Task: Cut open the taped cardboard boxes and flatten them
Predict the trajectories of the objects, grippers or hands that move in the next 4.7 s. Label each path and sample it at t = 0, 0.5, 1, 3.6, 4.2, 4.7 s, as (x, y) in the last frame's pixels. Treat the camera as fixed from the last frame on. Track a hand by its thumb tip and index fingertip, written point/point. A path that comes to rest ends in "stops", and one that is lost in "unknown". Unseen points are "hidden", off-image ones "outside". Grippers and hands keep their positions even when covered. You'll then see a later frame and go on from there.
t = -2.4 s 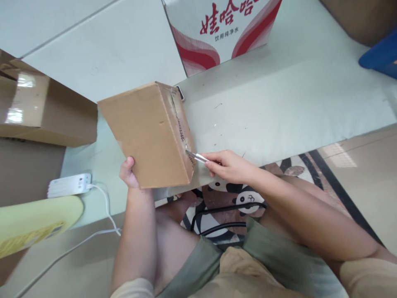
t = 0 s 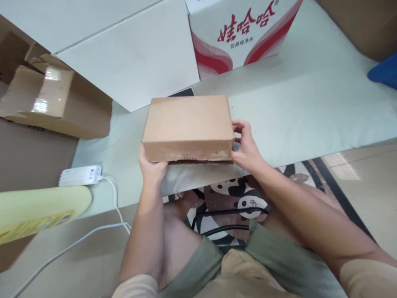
taped brown cardboard box: (189, 128) (189, 127) (196, 127) (226, 170) (217, 173) (219, 166)
left hand: (172, 151)/(154, 140) (175, 147)/(157, 139) (173, 149)/(162, 142) (178, 152)/(181, 139) (174, 147)/(174, 139) (184, 150)/(178, 144)
right hand: (216, 149)/(230, 124) (213, 153)/(228, 121) (221, 143)/(237, 113) unknown

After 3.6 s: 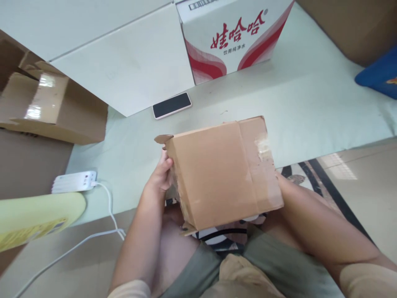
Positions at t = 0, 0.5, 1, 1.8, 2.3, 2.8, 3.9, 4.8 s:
taped brown cardboard box: (222, 174) (214, 176) (216, 169) (188, 129) (371, 45) (307, 2) stops
taped brown cardboard box: (55, 108) (55, 108) (55, 108) (55, 108) (55, 108) (55, 108) (60, 125) (169, 151)
left hand: (172, 158)/(176, 144) (168, 152)/(169, 144) (179, 155)/(173, 149) (138, 144)/(135, 145) (145, 147)/(147, 147) (149, 146)/(152, 146) (79, 169)/(73, 174) (104, 143)/(115, 144)

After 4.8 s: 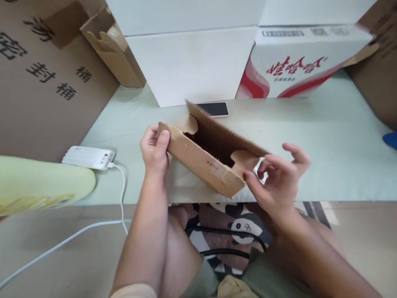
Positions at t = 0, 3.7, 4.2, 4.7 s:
white utility knife: (259, 168) outside outside outside
taped brown cardboard box: (211, 153) hidden hidden (220, 233)
right hand: (246, 171)/(252, 155) outside outside outside

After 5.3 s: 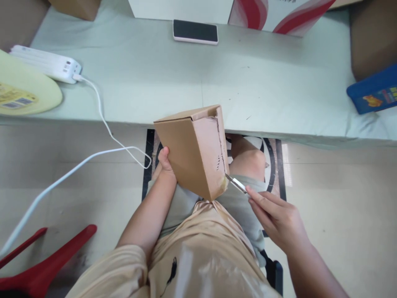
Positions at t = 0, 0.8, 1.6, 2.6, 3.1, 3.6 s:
white utility knife: (239, 185) (243, 190) (238, 191) (269, 128) (260, 117) (260, 117)
taped brown cardboard box: (194, 151) (196, 153) (195, 150) hidden hidden (237, 149)
right hand: (254, 202)/(244, 188) (256, 208)/(245, 193) (250, 206)/(239, 193) (272, 129)/(271, 133) (263, 146)/(266, 137) (254, 170)/(250, 153)

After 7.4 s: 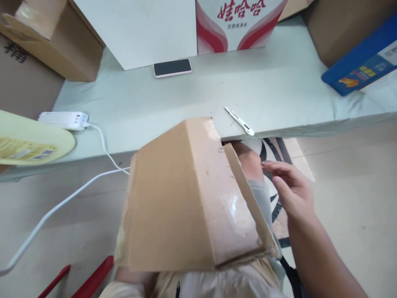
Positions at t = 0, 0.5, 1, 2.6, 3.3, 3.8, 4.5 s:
taped brown cardboard box: hidden hidden (194, 159) outside stops
taped brown cardboard box: (55, 40) (55, 40) (55, 40) (55, 40) (39, 23) (39, 24) (180, 71)

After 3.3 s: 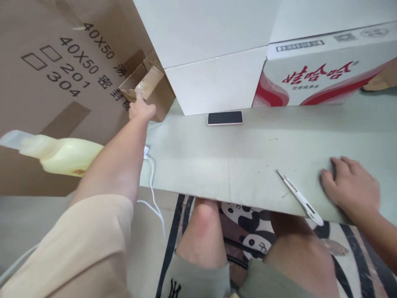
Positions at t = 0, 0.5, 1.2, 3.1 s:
taped brown cardboard box: (148, 91) (148, 96) (246, 148) (275, 171)
left hand: (154, 108)/(140, 99) (168, 93)/(158, 95) (336, 176)/(348, 183) (230, 141)/(230, 132)
right hand: (326, 165)/(331, 161) (326, 165)/(332, 160) (329, 168)/(330, 158) (305, 204)/(368, 178)

